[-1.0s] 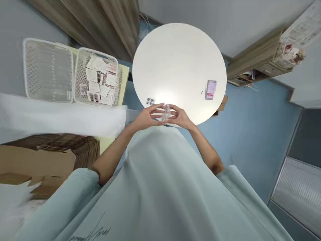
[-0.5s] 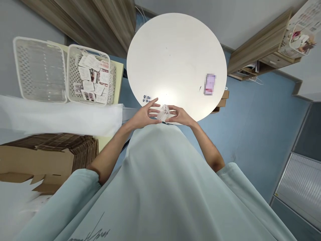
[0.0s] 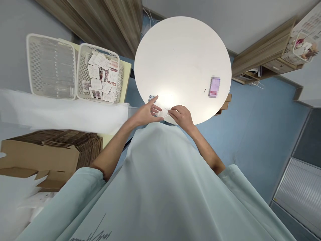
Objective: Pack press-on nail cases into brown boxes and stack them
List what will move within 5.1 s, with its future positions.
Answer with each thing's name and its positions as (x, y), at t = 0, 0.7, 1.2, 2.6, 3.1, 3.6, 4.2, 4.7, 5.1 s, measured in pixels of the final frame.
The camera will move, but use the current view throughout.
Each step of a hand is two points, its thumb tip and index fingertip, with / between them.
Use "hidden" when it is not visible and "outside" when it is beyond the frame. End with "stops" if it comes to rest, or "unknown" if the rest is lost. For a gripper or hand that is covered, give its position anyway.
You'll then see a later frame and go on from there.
clear plastic nail case: (165, 114) (159, 107) (130, 110) (161, 104) (160, 104) (160, 105) (159, 106) (156, 107) (157, 103)
card of dark press-on nails: (151, 98) (151, 98) (152, 98) (161, 107) (159, 113) (160, 113) (158, 114) (156, 107) (157, 104)
left hand: (165, 121)/(159, 96) (156, 108)/(155, 102) (125, 110)/(124, 108) (157, 103)/(157, 98) (156, 103)/(156, 99) (156, 104)/(155, 100) (154, 104)/(154, 100) (151, 95)/(154, 97) (153, 96)/(155, 94)
right hand: (169, 112)/(167, 113) (161, 100)/(163, 108) (154, 100)/(158, 95) (164, 108)/(169, 106) (164, 110)/(165, 109) (164, 105)/(165, 107) (167, 94)/(167, 95) (165, 111)/(164, 109) (167, 109)/(166, 106)

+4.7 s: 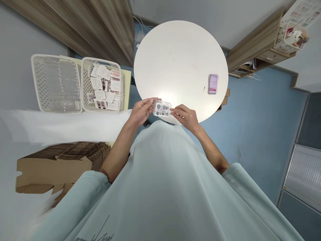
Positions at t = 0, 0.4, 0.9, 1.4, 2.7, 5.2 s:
clear plastic nail case: (162, 109) (162, 106) (163, 103) (159, 102) (156, 105) (156, 105)
card of dark press-on nails: (162, 110) (162, 106) (163, 103) (158, 102) (156, 105) (156, 105)
white foam wrapping sheet: hidden hidden hidden hidden (59, 126) (183, 107)
left hand: (157, 98)/(159, 100) (159, 99)/(159, 97) (159, 102)/(156, 97) (155, 106)/(152, 102) (127, 127)/(126, 123) (183, 108)/(178, 103)
right hand: (171, 112)/(169, 111) (172, 110)/(171, 108) (167, 107)/(168, 112) (161, 105)/(164, 110) (146, 117)/(146, 117) (198, 107)/(197, 109)

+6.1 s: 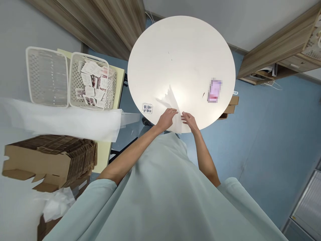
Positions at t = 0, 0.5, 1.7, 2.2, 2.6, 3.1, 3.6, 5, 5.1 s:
clear plastic nail case: (147, 108) (147, 108) (156, 104) (166, 108) (167, 108) (166, 108) (164, 109) hidden hidden
card of dark press-on nails: (147, 108) (147, 108) (156, 104) (167, 108) (167, 108) hidden hidden hidden hidden
white foam wrapping sheet: (172, 107) (167, 103) (169, 101) (173, 101) (171, 96) (167, 95) stops
left hand: (171, 119)/(179, 114) (158, 111)/(163, 104) (155, 110)/(157, 100) (163, 113)/(168, 104) (165, 113)/(168, 104) (158, 104)/(161, 108) (160, 107)/(160, 108) (163, 114)/(169, 107) (163, 114)/(168, 107)
right hand: (182, 112)/(182, 114) (173, 111)/(175, 112) (180, 112)/(182, 111) (183, 115)/(184, 115) (174, 112)/(173, 114) (160, 112)/(160, 113) (167, 111)/(167, 111) (174, 110)/(172, 106) (174, 112)/(170, 105)

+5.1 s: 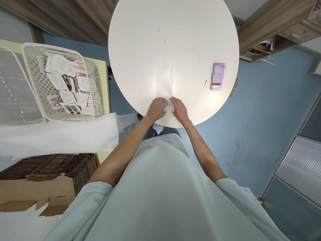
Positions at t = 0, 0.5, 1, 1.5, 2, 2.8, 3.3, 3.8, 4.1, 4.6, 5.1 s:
white foam wrapping sheet: (165, 90) (162, 86) (162, 84) (162, 83) (163, 100) (162, 94) (159, 100) (144, 99) (137, 95) stops
left hand: (164, 111)/(168, 102) (163, 102)/(161, 98) (159, 95)/(157, 95) (161, 94)/(164, 88) (162, 115)/(162, 105) (157, 99)/(157, 103) (153, 101)/(152, 97) (140, 102)/(137, 98) (133, 99)/(131, 95) (122, 121)/(121, 115) (97, 160)/(95, 152)
right hand: (175, 107)/(169, 99) (170, 98)/(168, 97) (169, 94)/(169, 95) (167, 97)/(161, 89) (165, 114)/(164, 106) (165, 93)/(166, 86) (162, 104)/(163, 102) (148, 101)/(149, 100) (141, 98)/(141, 97) (152, 111)/(151, 107) (137, 127)/(136, 124)

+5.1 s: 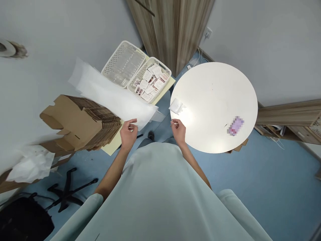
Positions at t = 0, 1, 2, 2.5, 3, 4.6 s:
brown cardboard mailer box: (70, 123) (65, 122) (52, 127) (102, 113) (200, 116) (202, 121)
left hand: (135, 126)/(137, 120) (92, 134)/(99, 133) (30, 140)/(40, 131) (105, 136)/(116, 133) (186, 129)/(194, 131) (185, 125)/(190, 118)
right hand: (172, 122)/(171, 121) (100, 135)/(101, 132) (106, 142)/(104, 138) (137, 123)/(147, 126) (214, 133)/(211, 137) (195, 134)/(208, 122)

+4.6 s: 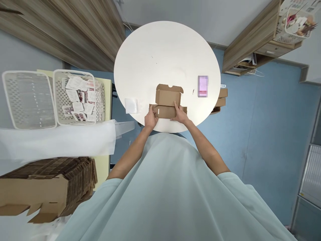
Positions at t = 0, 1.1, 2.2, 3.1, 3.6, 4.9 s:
white foam wrapping sheet: (131, 105) (131, 105) (131, 105) (131, 105) (130, 105) (162, 113)
left hand: (156, 118)/(156, 107) (160, 113)/(158, 110) (157, 114)/(157, 113) (157, 116)/(158, 116) (138, 108)/(134, 107) (159, 113)/(153, 111)
right hand: (171, 120)/(175, 100) (170, 120)/(173, 100) (185, 115)/(184, 117) (179, 115)/(177, 116) (180, 113)/(181, 116) (167, 115)/(169, 111)

